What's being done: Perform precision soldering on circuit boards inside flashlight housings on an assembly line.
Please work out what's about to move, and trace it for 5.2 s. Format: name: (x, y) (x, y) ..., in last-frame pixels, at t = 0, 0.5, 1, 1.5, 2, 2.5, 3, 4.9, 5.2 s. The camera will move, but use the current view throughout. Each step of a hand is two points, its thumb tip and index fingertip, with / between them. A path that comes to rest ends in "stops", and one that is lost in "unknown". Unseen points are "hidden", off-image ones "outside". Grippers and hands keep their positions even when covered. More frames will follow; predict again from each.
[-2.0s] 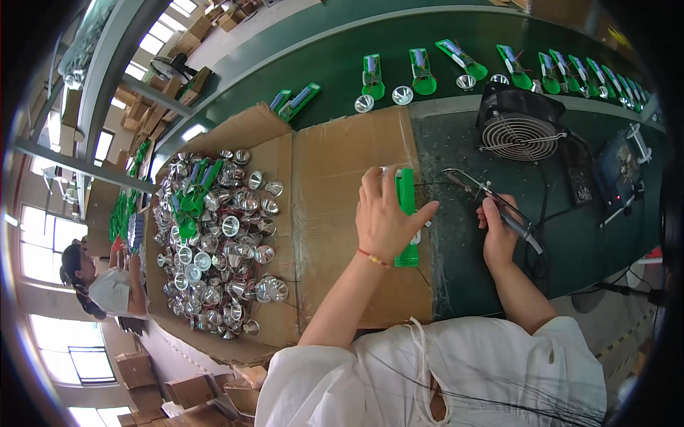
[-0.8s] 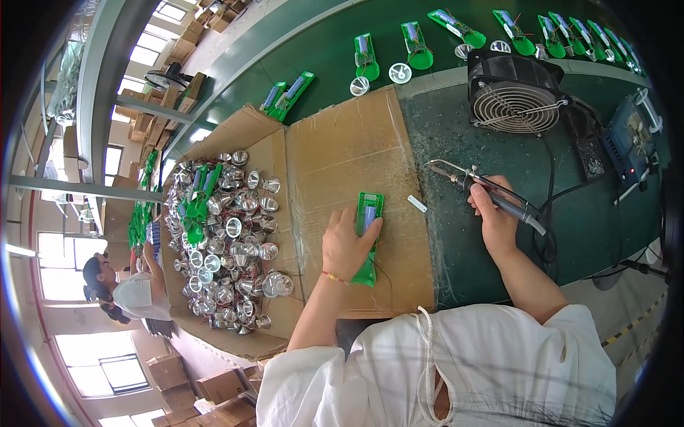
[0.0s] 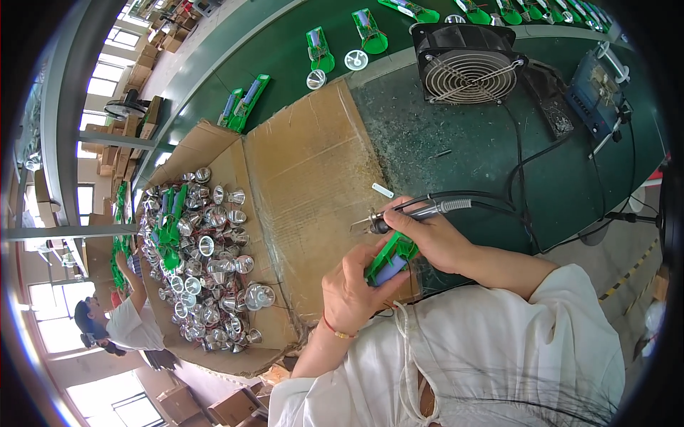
soldering iron with solder feeder: (413, 215) (409, 226) (405, 249) (471, 192) (475, 186) (469, 188) (465, 191) (446, 232) (441, 233)
green flashlight housing with battery: (390, 259) (386, 273) (390, 292) (351, 232) (336, 215) stops
small white plastic strip: (383, 190) (383, 190) (383, 190) (383, 190) (358, 190) (331, 190) (337, 189) hidden hidden
left hand: (405, 271)/(369, 245) (397, 277)/(369, 269) (400, 297)/(373, 282) (346, 205)/(318, 196) (387, 195)/(389, 180) (325, 195)/(316, 170) (321, 185)/(318, 189) (355, 240)/(354, 244) (360, 235)/(357, 240)
right hand: (389, 210)/(382, 213) (380, 228)/(374, 224) (378, 251)/(370, 246) (453, 177)/(441, 161) (458, 170)/(449, 156) (456, 181)/(444, 164) (451, 184)/(441, 166) (422, 235)/(424, 220) (417, 235)/(420, 224)

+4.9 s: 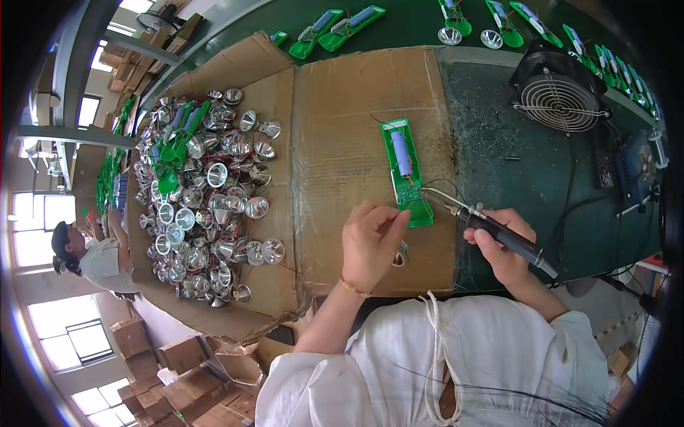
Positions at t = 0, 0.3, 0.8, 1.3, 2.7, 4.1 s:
left hand: (399, 214)/(395, 218) (405, 210)/(398, 215) (404, 209)/(397, 213) (386, 227)/(381, 212) (406, 209)/(401, 213) (404, 206)/(395, 214)

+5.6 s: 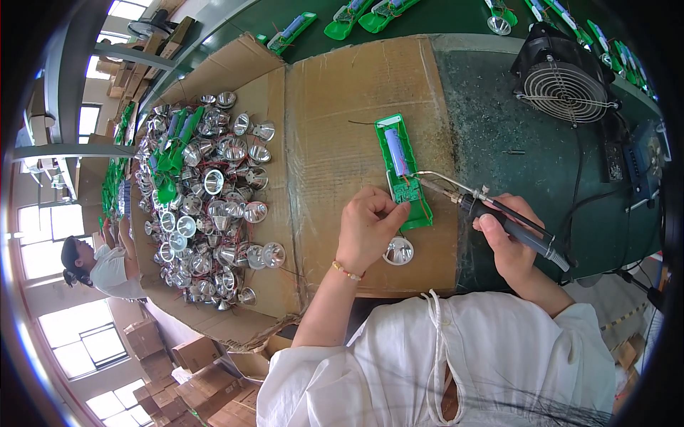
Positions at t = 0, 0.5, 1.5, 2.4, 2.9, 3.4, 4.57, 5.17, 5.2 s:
soldering iron with solder feeder: (504, 223) (537, 198) (532, 183) (494, 240) (490, 240) (499, 239) (497, 243) (508, 236) (509, 234)
green flashlight housing with battery: (404, 171) (422, 114) (511, 10) stops
silver reflector cup with wires: (399, 251) (427, 179) (495, 23) stops
green flashlight housing with battery: (387, 12) (387, 12) (405, 162) (407, 182) stops
left hand: (405, 205)/(396, 211) (407, 151)/(401, 156) (418, 197)/(382, 159) (389, 222)/(386, 225) (401, 220)/(392, 224) (401, 217)/(392, 225) (405, 224)/(400, 225) stops
right hand: (486, 215)/(489, 202) (520, 188)/(522, 181) (520, 174)/(519, 168) (473, 239)/(477, 225) (466, 236)/(471, 224) (477, 234)/(480, 222) (473, 240)/(477, 227) (487, 228)/(490, 218) (489, 225)/(492, 216)

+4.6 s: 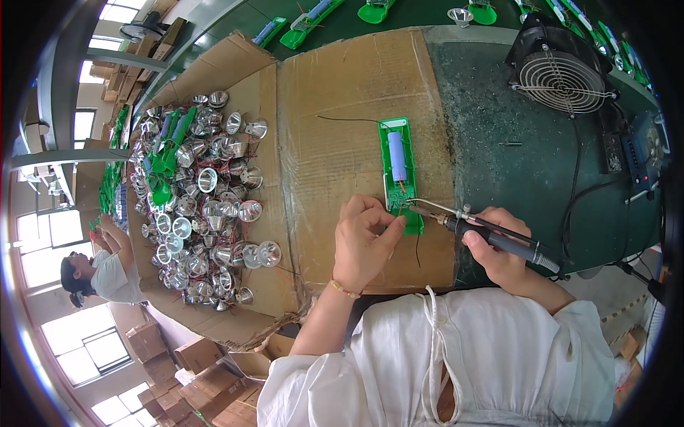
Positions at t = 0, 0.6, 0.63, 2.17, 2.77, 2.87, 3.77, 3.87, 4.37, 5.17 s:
soldering iron with solder feeder: (494, 236) (505, 229) (506, 227) (535, 192) (522, 204) (518, 199) (526, 188) (530, 196) (505, 248) (498, 240)
green flashlight housing with battery: (375, 10) (375, 10) (375, 10) (375, 10) (375, 10) outside (404, 175) stops
silver reflector cup with wires: (233, 123) (233, 123) (233, 123) (233, 123) (233, 123) (233, 123) (250, 146) (252, 148) (290, 175) (371, 231)
silver reflector cup with wires: (256, 129) (256, 129) (256, 129) (256, 129) (256, 129) (256, 129) (256, 129) (261, 128) (305, 124) (305, 124)
right hand: (469, 233)/(473, 220) (483, 221)/(486, 211) (485, 218)/(488, 208) (516, 180)/(516, 176) (496, 189)/(498, 187) (496, 190)/(500, 185) (508, 174)/(508, 170) (511, 178)/(510, 172) (476, 242)/(482, 228) (474, 232)/(477, 221)

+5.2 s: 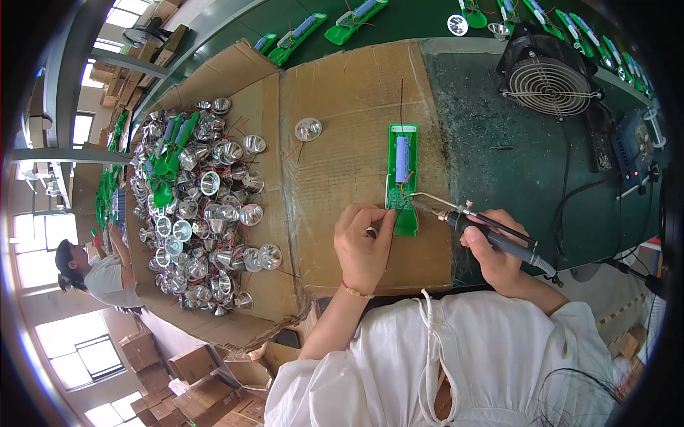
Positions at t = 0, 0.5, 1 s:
silver reflector cup with wires: (371, 232) (377, 237) (383, 242)

